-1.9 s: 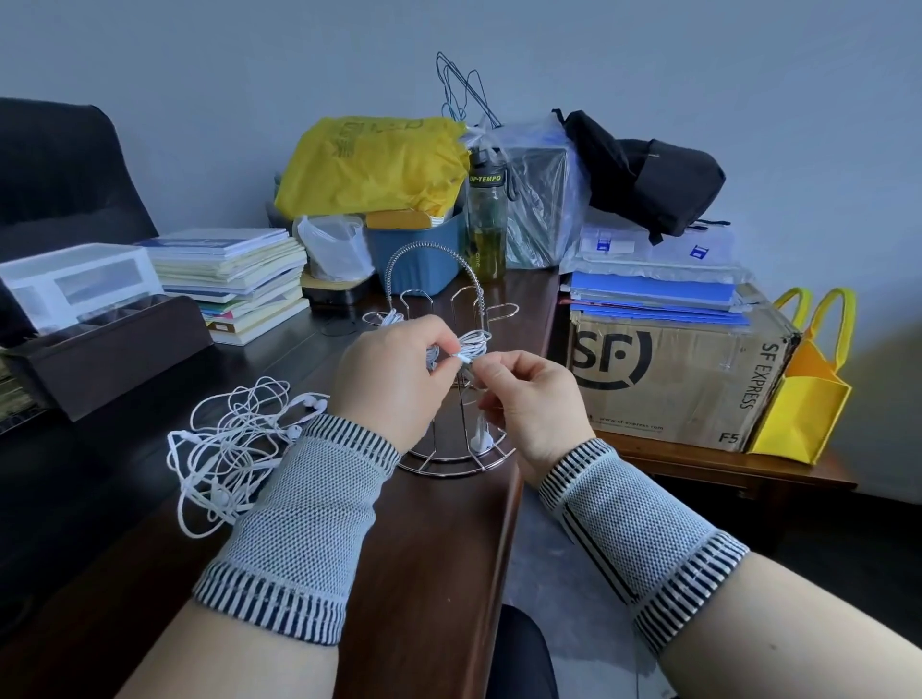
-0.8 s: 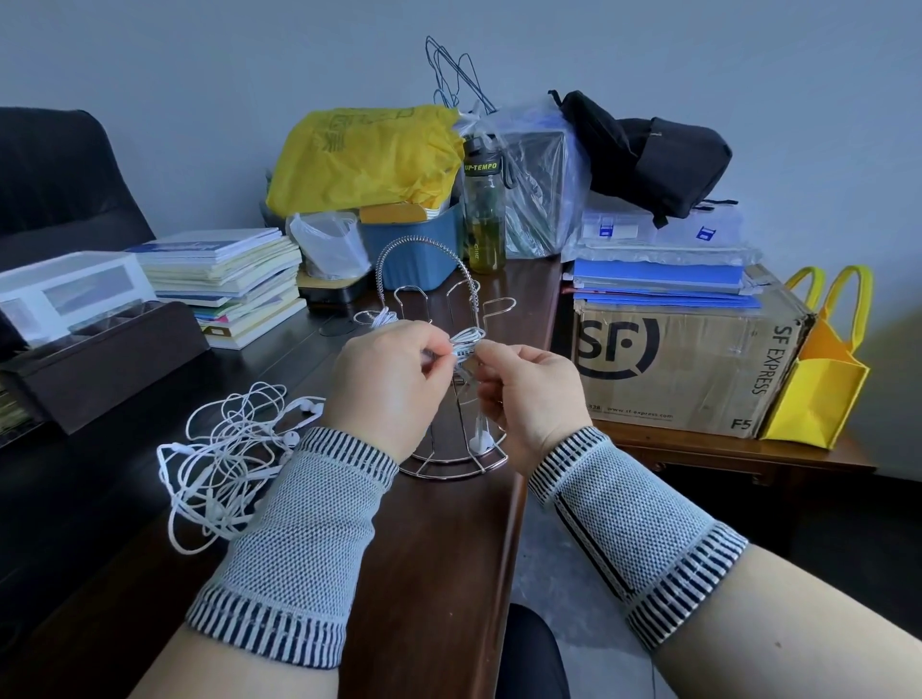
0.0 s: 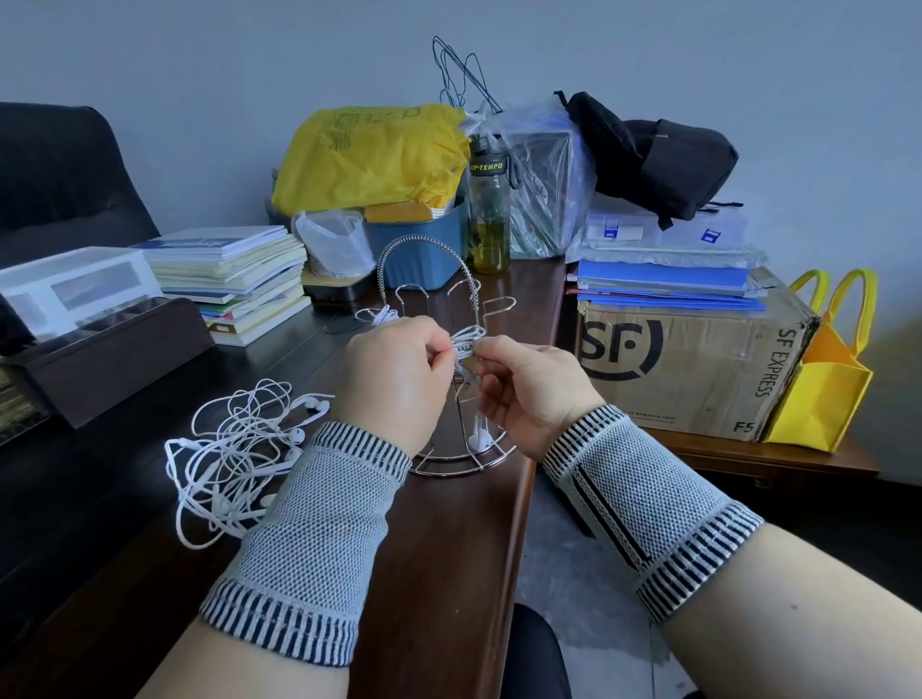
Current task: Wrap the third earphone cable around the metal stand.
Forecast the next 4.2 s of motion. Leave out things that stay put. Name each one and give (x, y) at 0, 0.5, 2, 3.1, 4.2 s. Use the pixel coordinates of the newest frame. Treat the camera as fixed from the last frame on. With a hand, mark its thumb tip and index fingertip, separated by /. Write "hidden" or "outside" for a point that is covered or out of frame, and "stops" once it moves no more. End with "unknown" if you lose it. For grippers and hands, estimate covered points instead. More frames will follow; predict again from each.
left hand: (444, 341)/(448, 349) (445, 349)/(449, 358) (418, 343)/(437, 331) (448, 317)/(447, 364) (450, 326)/(452, 355)
right hand: (466, 343)/(479, 352) (465, 343)/(477, 351) (469, 371)/(483, 378) (463, 312)/(476, 352) (458, 316)/(472, 358)

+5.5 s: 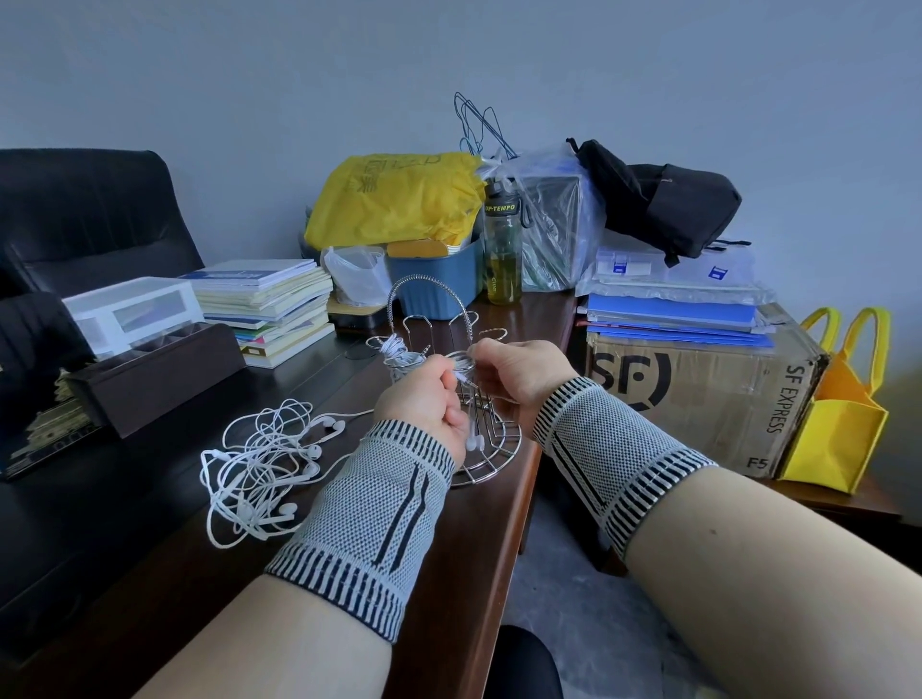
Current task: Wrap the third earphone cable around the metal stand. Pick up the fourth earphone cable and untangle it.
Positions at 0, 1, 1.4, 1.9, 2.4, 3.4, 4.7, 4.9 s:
chrome wire stand: (461, 392) (441, 397) (439, 378) (437, 380) (443, 373) (460, 370) (450, 366) (450, 366)
coiled white earphones: (461, 372) (428, 334) stops
left hand: (459, 364)/(453, 373) (421, 464)/(425, 449) (402, 444)/(404, 430) (431, 448)/(434, 435) (425, 447)/(432, 442) (444, 451)/(429, 415) (265, 462)/(285, 464) (274, 437)/(282, 438)
right hand: (464, 353)/(470, 362) (501, 449)/(491, 431) (466, 445)/(481, 432) (480, 439)/(489, 430) (483, 447)/(491, 416) (482, 441)/(485, 421) (367, 429)/(360, 413) (352, 423)/(358, 426)

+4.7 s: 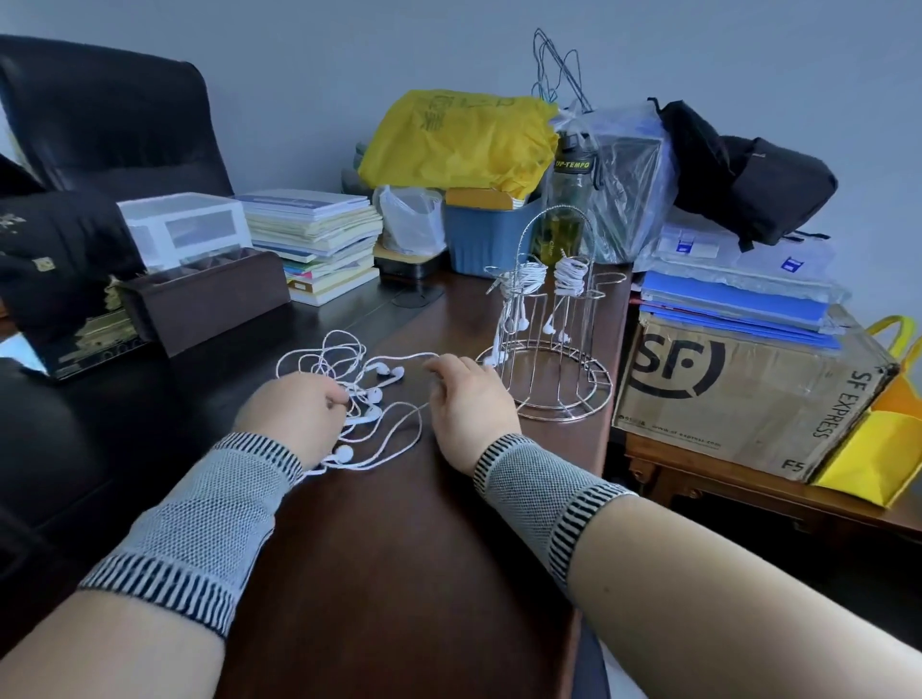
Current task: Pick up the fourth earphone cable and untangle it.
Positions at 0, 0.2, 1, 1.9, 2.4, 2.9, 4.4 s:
tangled white earphones: (343, 406) (343, 409) (348, 414) (378, 413) (410, 411) (445, 407) (426, 417)
left hand: (329, 398)/(345, 403) (339, 374)/(343, 376) (370, 354)/(375, 362) (431, 363)/(434, 363) (458, 363)/(459, 368) (469, 358)/(476, 362) (400, 323)/(402, 331)
right hand: (438, 377)/(428, 361) (420, 370)/(422, 374) (433, 371)/(428, 346) (449, 364)/(449, 334) (508, 346)/(502, 338) (525, 366)/(525, 378) (586, 314)/(591, 323)

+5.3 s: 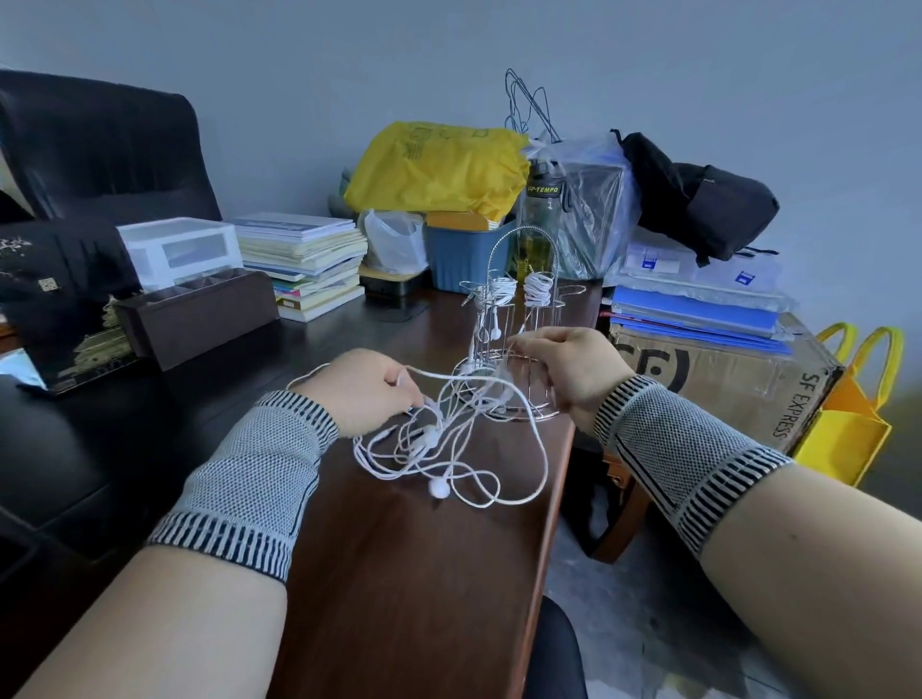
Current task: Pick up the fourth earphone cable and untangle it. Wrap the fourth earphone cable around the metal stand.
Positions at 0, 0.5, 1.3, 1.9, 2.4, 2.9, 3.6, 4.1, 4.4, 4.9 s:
tangled white earphones: (439, 429) (446, 418) (456, 401) (463, 413) (451, 406) (442, 406) (438, 416) (437, 423) (449, 409) (434, 377)
left hand: (403, 392)/(422, 408) (466, 354)/(462, 356) (410, 315)/(422, 344) (455, 303)/(494, 331) (446, 339)/(453, 345) (408, 331)/(418, 335) (379, 352)/(390, 364) (422, 356)/(397, 371) (435, 360)/(438, 356) (392, 302)/(402, 298)
right hand: (516, 340)/(508, 350) (486, 296)/(468, 301) (548, 309)/(551, 313) (524, 299)/(527, 311) (537, 307)/(524, 311) (555, 323)/(564, 328) (522, 361)/(528, 378) (492, 384)/(509, 389) (523, 337)/(528, 347) (518, 312)/(523, 326)

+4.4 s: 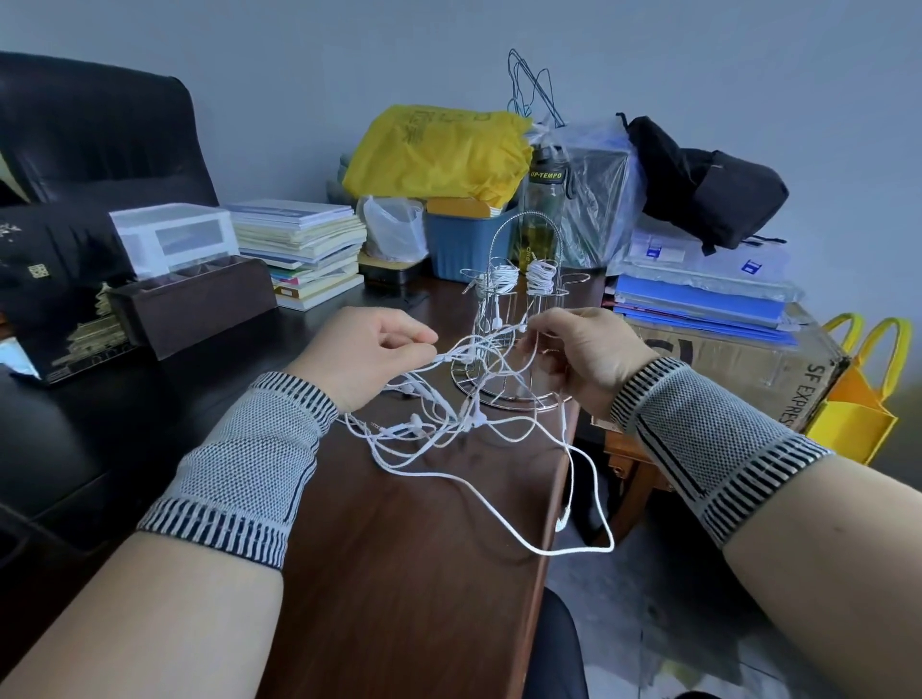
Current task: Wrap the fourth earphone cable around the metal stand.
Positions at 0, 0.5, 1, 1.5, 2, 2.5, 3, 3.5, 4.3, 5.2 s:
tangled white earphones: (449, 399) (433, 367) (405, 363) (409, 367) (406, 360) (425, 374) (458, 396) (463, 395) (450, 392) (455, 387)
left hand: (435, 349)/(438, 345) (390, 289)/(401, 286) (325, 272)/(329, 268) (351, 282)/(362, 290) (359, 259)/(380, 261) (333, 319)/(367, 336) (473, 306)/(485, 291) (482, 317)/(483, 325) (449, 294)/(447, 286) (431, 281)/(437, 294)
right hand: (525, 327)/(531, 336) (520, 300)/(526, 315) (540, 342)/(521, 329) (540, 314)/(533, 318) (490, 308)/(480, 324) (542, 244)/(541, 248) (527, 200)/(503, 222) (556, 202)/(527, 219) (497, 277)/(488, 321) (515, 296)/(525, 300)

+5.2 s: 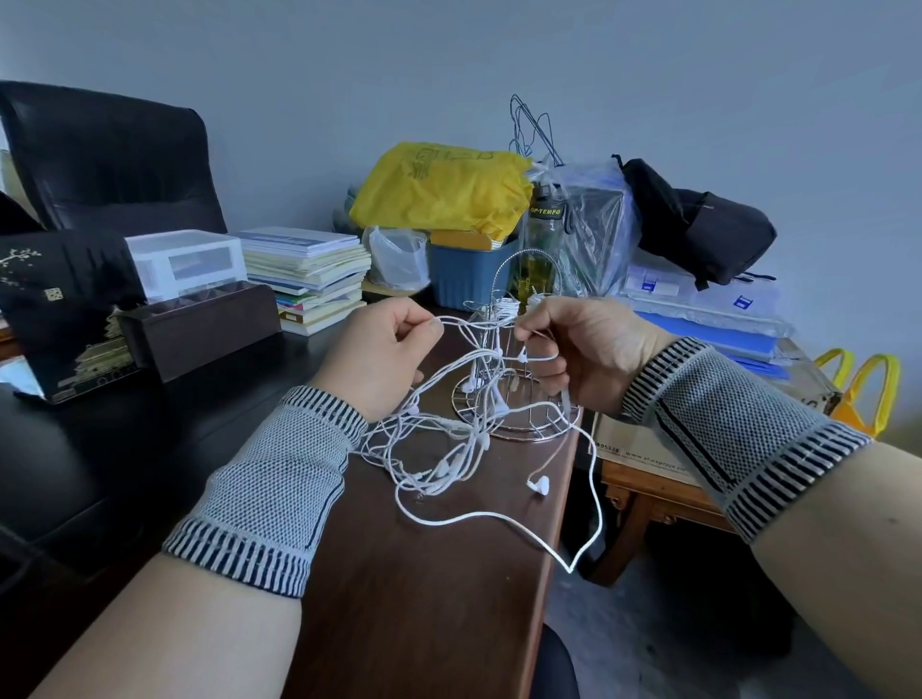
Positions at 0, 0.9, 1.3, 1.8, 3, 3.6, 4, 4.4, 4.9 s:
tangled white earphones: (458, 418) (452, 427) (454, 427) (450, 437) stops
left hand: (437, 315)/(443, 328) (426, 313)/(430, 324) (443, 308)/(448, 321) (443, 324)/(440, 341) (431, 332)/(435, 349) (446, 316)/(448, 335) (438, 308)/(441, 325) (438, 310)/(444, 330) (475, 336)/(460, 360)
right hand: (517, 331)/(527, 336) (527, 342)/(528, 342) (461, 334)/(464, 333) (475, 297)/(486, 314) (483, 377)/(516, 389) (494, 317)/(528, 318) (516, 349)/(532, 332) (523, 350)/(522, 355) (472, 333)/(484, 341)

